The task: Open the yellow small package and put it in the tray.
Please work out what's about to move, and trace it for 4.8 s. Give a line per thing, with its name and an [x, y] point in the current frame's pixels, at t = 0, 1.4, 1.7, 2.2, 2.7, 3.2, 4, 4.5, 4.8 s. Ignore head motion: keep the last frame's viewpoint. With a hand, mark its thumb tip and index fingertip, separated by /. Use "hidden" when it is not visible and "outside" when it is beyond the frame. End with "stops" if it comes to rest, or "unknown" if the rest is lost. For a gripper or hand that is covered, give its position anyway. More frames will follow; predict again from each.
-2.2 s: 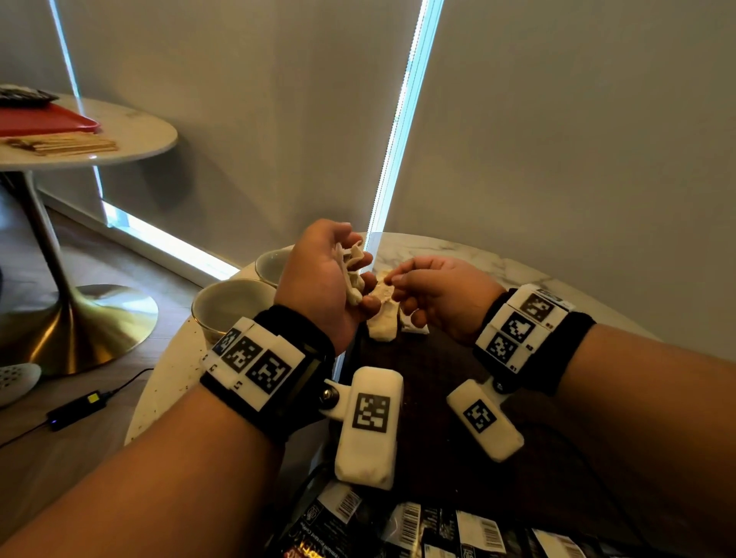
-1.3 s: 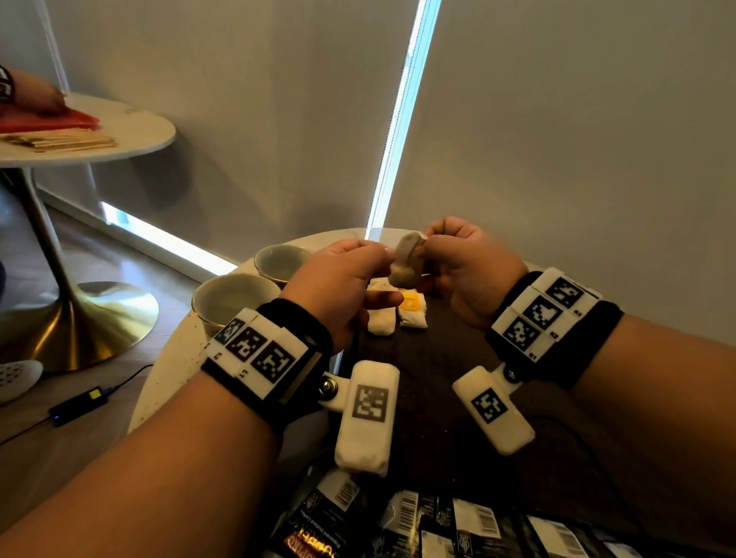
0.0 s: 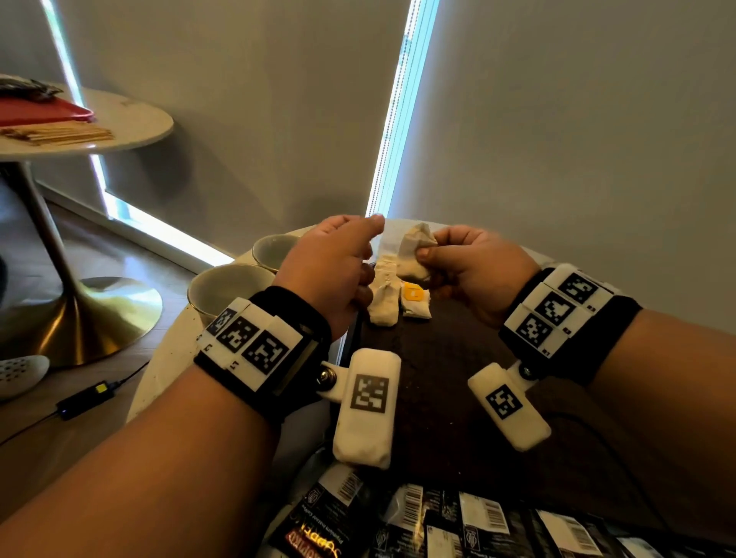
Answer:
white tea bag: [414, 253] [375, 315] [375, 314] [375, 314] [375, 314] [375, 314] hidden hidden hidden
white tea bag: hidden [344, 255] [344, 256] [354, 260] [378, 253] [390, 252] [380, 320] [381, 309] [382, 312]
left hand: [380, 219]/[381, 231] [340, 225]/[358, 223] [338, 229]/[351, 224] [341, 243]/[354, 232] [367, 239]/[373, 227] [381, 235]/[385, 228] [358, 213]/[364, 212] [358, 215]/[364, 217] [367, 225]/[375, 232]
right hand: [416, 257]/[414, 253] [393, 301]/[383, 297] [390, 313]/[374, 306] [391, 305]/[374, 295] [382, 240]/[384, 246] [391, 262]/[389, 246] [388, 312]/[383, 306] [390, 298]/[390, 294] [397, 299]/[398, 289]

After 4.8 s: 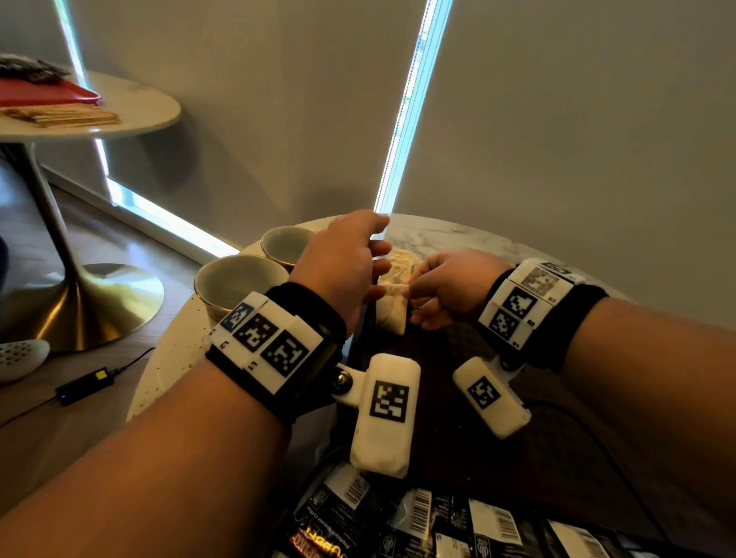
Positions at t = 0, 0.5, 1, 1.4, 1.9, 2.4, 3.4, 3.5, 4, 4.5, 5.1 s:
left hand: [381, 220]/[389, 227] [396, 234]/[405, 254] [405, 243]/[413, 261] [413, 253]/[414, 276] [409, 261]/[421, 270] [391, 270]/[409, 267] [398, 246]/[404, 268] [397, 246]/[405, 267] [395, 247]/[409, 257] [402, 249]/[407, 272] [403, 252]/[407, 276]
right hand: [407, 296]/[409, 287] [395, 309]/[387, 315] [414, 288]/[402, 293] [433, 288]/[425, 296] [439, 278]/[434, 287] [412, 234]/[402, 266] [429, 253]/[422, 269] [414, 279]/[404, 302] [404, 290]/[389, 305] [422, 294]/[413, 305] [431, 249]/[424, 272]

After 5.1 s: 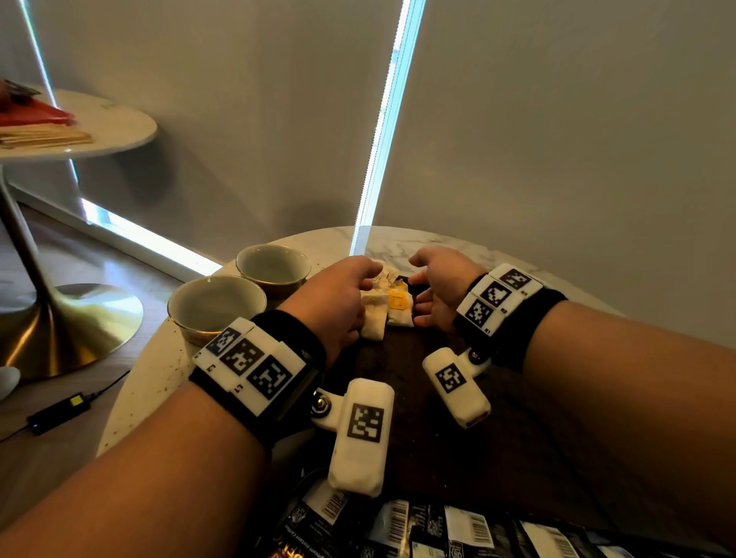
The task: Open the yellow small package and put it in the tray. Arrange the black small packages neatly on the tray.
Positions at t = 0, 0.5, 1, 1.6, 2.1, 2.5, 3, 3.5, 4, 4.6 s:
stack of black sachets: hidden hidden outside outside outside outside outside outside [620, 445] [612, 441]
left hand: [377, 266]/[382, 290] [372, 252]/[383, 272] [435, 213]/[456, 224] [657, 346]/[687, 374] [626, 355]/[652, 392] [626, 355]/[652, 394] [659, 374]/[679, 408] [725, 394]/outside [651, 380]/[602, 386] [639, 378]/[602, 388]
right hand: [406, 262]/[401, 283] [470, 256]/[461, 280] [666, 365]/[644, 380] outside outside outside outside outside/[697, 470] outside outside

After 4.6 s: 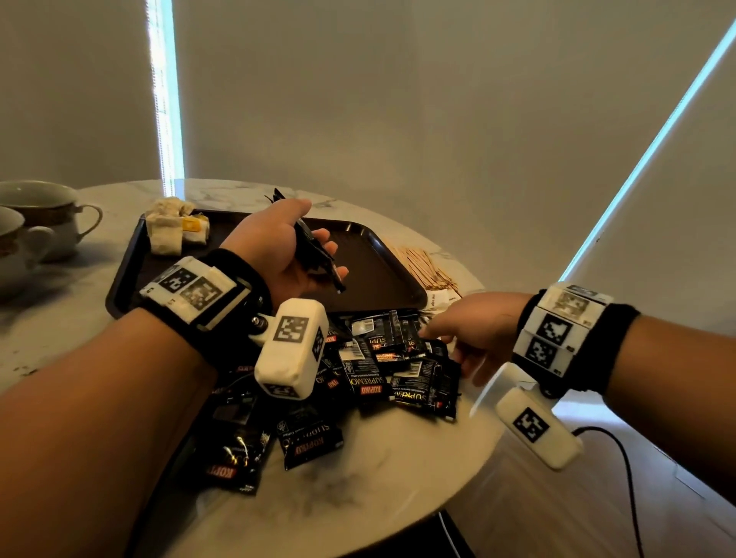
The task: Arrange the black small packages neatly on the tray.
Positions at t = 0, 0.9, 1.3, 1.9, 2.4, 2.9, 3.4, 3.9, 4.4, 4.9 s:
stack of black sachets: [313, 250] [319, 255] [323, 260] [336, 263] [333, 255] [342, 242] [322, 241] [318, 238] [317, 236] [326, 249]
small bunch of black sachets: [425, 387] [450, 367] [464, 359] [411, 246] [357, 255] hidden hidden hidden hidden hidden
small bunch of black sachets: [382, 335] [382, 335] [382, 335] [382, 335] [382, 335] [382, 335] [382, 335] [369, 337] [393, 330] [405, 230]
left hand: [312, 205]/[315, 229] [319, 209]/[321, 232] [326, 216]/[325, 236] [335, 207]/[349, 227] [359, 218]/[364, 215] [357, 204]/[384, 226] [340, 229]/[334, 200] [335, 224]/[330, 196] [333, 210]/[332, 206] [345, 204]/[349, 222]
right hand: [420, 335]/[444, 348] [469, 365]/[467, 341] [473, 349]/[471, 342] [427, 249]/[427, 221] [351, 237]/[350, 230] [346, 277]/[338, 226] [391, 309]/[421, 311] [368, 330]/[404, 323] [399, 321]/[408, 317] [421, 239]/[419, 218]

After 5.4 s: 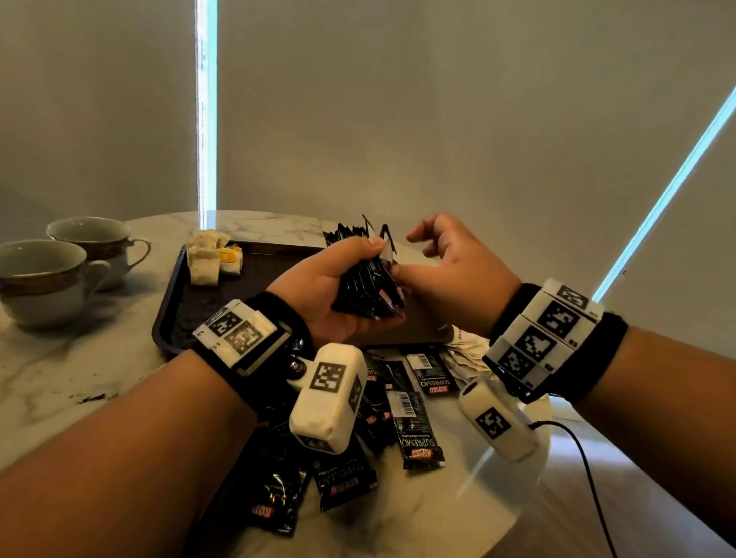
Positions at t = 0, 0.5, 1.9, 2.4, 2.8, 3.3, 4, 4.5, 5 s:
stack of black sachets: [368, 277] [370, 284] [343, 264] [345, 267] [348, 270] [364, 278] [361, 282] [275, 221] [265, 232]
black Kopiko sachet: [431, 372] [431, 372] [423, 375] [448, 403] [463, 373] [393, 256] hidden hidden hidden
left hand: [387, 248]/[397, 262] [383, 252]/[404, 262] [352, 236]/[359, 242] [356, 238]/[362, 246] [361, 243]/[364, 249] [372, 246]/[405, 250] [378, 254]/[399, 258] [276, 183]/[291, 198] [267, 198]/[284, 214]
right hand: [385, 267]/[402, 239] [368, 317]/[382, 268] [417, 390]/[416, 354] [434, 402]/[439, 387] [448, 369]/[443, 339] [384, 259]/[391, 231] [364, 323]/[378, 268] [337, 498]/[301, 431] [294, 490]/[217, 459]

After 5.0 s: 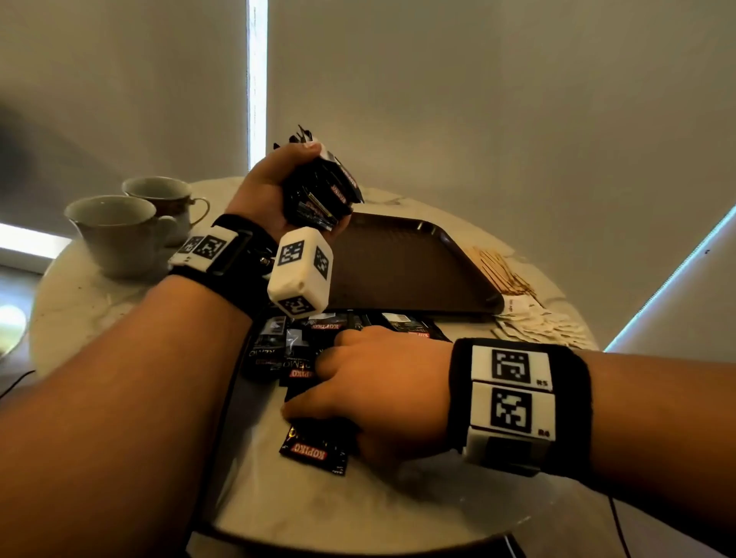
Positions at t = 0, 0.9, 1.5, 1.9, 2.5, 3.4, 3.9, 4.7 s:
stack of black sachets: [319, 188] [327, 195] [360, 217] [372, 214] [325, 172] [267, 175] [259, 167] [258, 182]
black Kopiko sachet: [317, 441] [323, 388] [323, 388] [323, 388] hidden hidden hidden hidden
black Kopiko sachet: hidden [403, 373] [439, 204] [401, 213] [355, 165] [337, 192] [313, 225] [306, 223]
left hand: [322, 152]/[338, 169] [334, 159]/[343, 172] [372, 184]/[385, 204] [382, 176]/[407, 193] [325, 137]/[359, 146] [272, 144]/[293, 163] [259, 136]/[275, 148] [265, 152]/[274, 162]
right hand: [343, 435]/[274, 400] [423, 402]/[360, 355] [439, 230]/[423, 161] [407, 244]/[385, 179] [374, 173]/[332, 134] [342, 192]/[334, 190] [331, 228]/[328, 221] [323, 223]/[319, 226]

